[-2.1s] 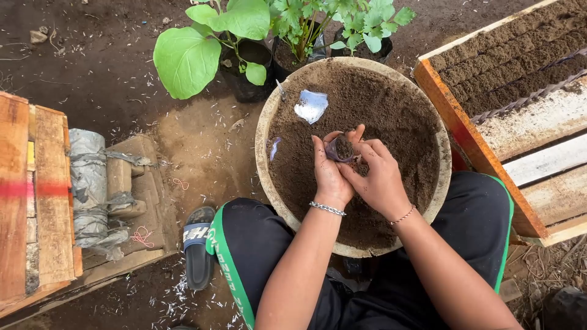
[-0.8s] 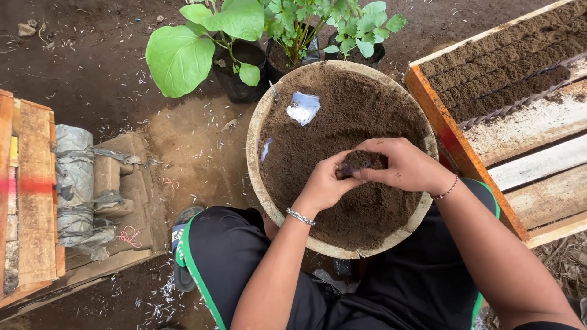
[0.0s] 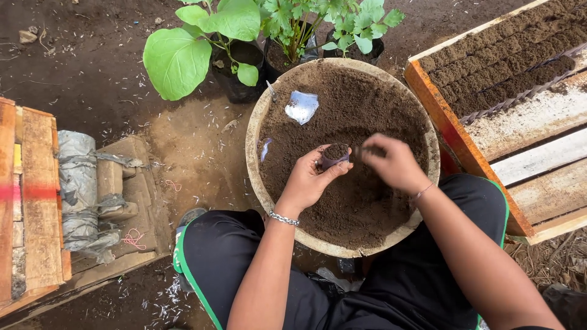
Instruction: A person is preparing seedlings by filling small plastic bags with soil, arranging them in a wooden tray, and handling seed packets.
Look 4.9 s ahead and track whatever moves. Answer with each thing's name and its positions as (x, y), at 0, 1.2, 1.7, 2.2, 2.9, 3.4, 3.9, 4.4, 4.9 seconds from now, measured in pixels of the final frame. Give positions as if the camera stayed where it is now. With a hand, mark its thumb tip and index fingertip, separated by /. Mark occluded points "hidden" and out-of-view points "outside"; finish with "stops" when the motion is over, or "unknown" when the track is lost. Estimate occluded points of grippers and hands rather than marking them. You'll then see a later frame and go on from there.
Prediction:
small soil-filled plastic bag: (335, 156) (392, 154) outside outside (585, 53) stops
left hand: (349, 166)/(347, 152) (361, 151)/(361, 139) (330, 158)/(312, 138) (296, 162)/(277, 144) (329, 178)/(303, 153) (325, 181)/(318, 157) (330, 182)/(322, 160) stops
right hand: (362, 156)/(359, 148) (384, 165)/(382, 151) outside outside (498, 124)/(485, 132) (493, 124)/(476, 118) (501, 121)/(487, 115) (510, 117)/(498, 106) (520, 111)/(510, 101)

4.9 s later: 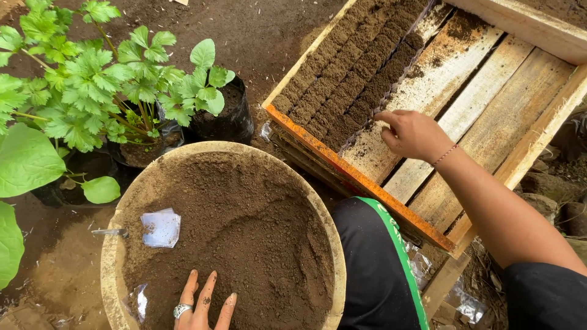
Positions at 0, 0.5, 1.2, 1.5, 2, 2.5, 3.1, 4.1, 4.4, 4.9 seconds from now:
small clear plastic seedling bag: hidden hidden hidden hidden hidden hidden hidden (188, 225) (165, 294) (211, 276)
spare clear plastic bag: hidden hidden hidden hidden hidden hidden hidden hidden (175, 266) (116, 268)
left hand: (233, 296)/(215, 272) (234, 297)/(215, 272) (234, 298)/(215, 272) (234, 297)/(214, 273) (233, 298)/(215, 272) (230, 293)/(213, 268) (194, 300)/(178, 273) outside/(120, 323) (157, 323)/(158, 303) (165, 304)/(157, 271)
right hand: (382, 128)/(370, 117) (389, 120)/(381, 103) (400, 101)/(395, 87) (410, 96)/(400, 81) (417, 88)/(406, 72) (429, 71)/(418, 58) (171, 219)/(153, 203) (191, 223)/(195, 217) (172, 286)/(174, 279) (215, 272)/(217, 266)

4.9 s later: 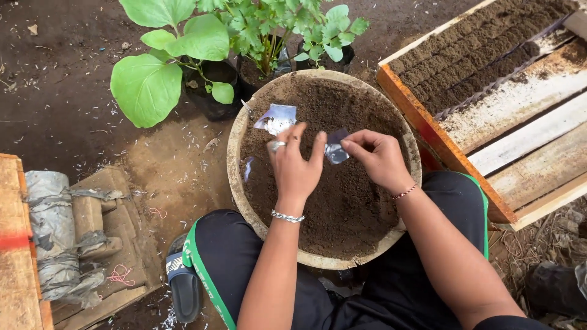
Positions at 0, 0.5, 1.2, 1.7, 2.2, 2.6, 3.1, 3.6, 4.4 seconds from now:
small clear plastic seedling bag: (337, 147) (337, 147) (344, 157) (344, 160) (353, 165) (344, 165) (297, 160) (321, 183) (330, 188)
left hand: (324, 135)/(304, 127) (328, 154)/(334, 155) (336, 163)/(337, 156) (336, 164)/(329, 159) (344, 170)/(347, 158) (341, 173)/(343, 160) (302, 171)/(299, 166) (319, 193)/(319, 186) (328, 192)/(320, 179)
right hand: (342, 144)/(343, 141) (346, 150)/(347, 148) (341, 160)/(343, 151) (353, 155)/(352, 148) (354, 152)/(357, 145) (354, 154)/(361, 150) (307, 220)/(303, 194) (326, 146)/(328, 147) (314, 144)/(316, 159)

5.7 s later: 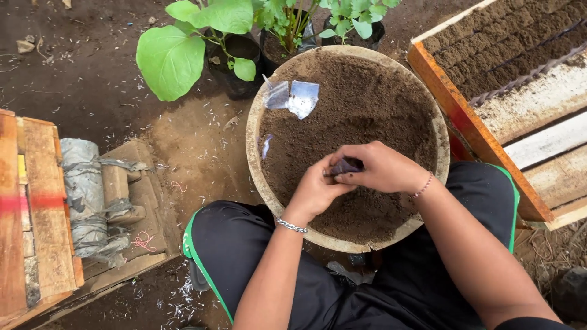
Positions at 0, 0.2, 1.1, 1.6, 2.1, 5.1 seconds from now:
left hand: (355, 188)/(344, 158) (356, 186)/(352, 171) (341, 185)/(336, 160) (348, 181)/(349, 160) (345, 185)/(344, 163) unknown
right hand: (340, 175)/(332, 163) (338, 167)/(331, 164) (360, 108)/(359, 108) (343, 108)/(346, 112) (343, 109)/(344, 115) outside

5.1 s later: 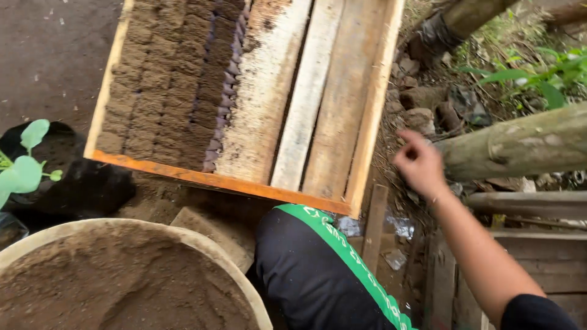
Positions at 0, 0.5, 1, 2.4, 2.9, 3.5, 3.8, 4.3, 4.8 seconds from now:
short wooden slat: (374, 229) (373, 223) (463, 123) (236, 82) (234, 81) (242, 81) (236, 79) (237, 82) (238, 86)
right hand: (395, 160)/(396, 131) (369, 223)/(378, 227) (456, 90)/(459, 70) (231, 87)/(250, 63) (227, 88)/(244, 61) (235, 87)/(254, 62) (232, 87)/(251, 62) stops

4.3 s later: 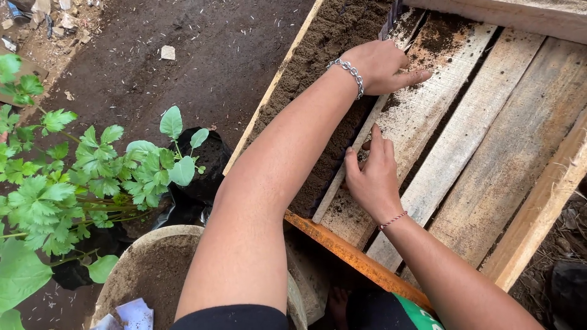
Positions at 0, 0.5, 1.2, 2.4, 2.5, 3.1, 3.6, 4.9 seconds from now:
short wooden slat: (354, 147) (354, 150) (350, 152) (354, 158) (355, 158) (364, 159) (353, 150) (359, 159)
left hand: (432, 77)/(387, 82) (429, 82)/(386, 87) (419, 103)/(408, 64) (428, 91)/(412, 70) (428, 90)/(410, 71) (387, 87)/(391, 79) (414, 71)/(390, 65) (422, 90)/(398, 71)
right hand: (350, 147)/(376, 124) (350, 150)/(374, 126) (347, 153)/(372, 127) (357, 159)/(379, 135) (356, 159)/(379, 135) (363, 163)/(384, 136) (346, 160)/(368, 132) (356, 167)/(374, 141)

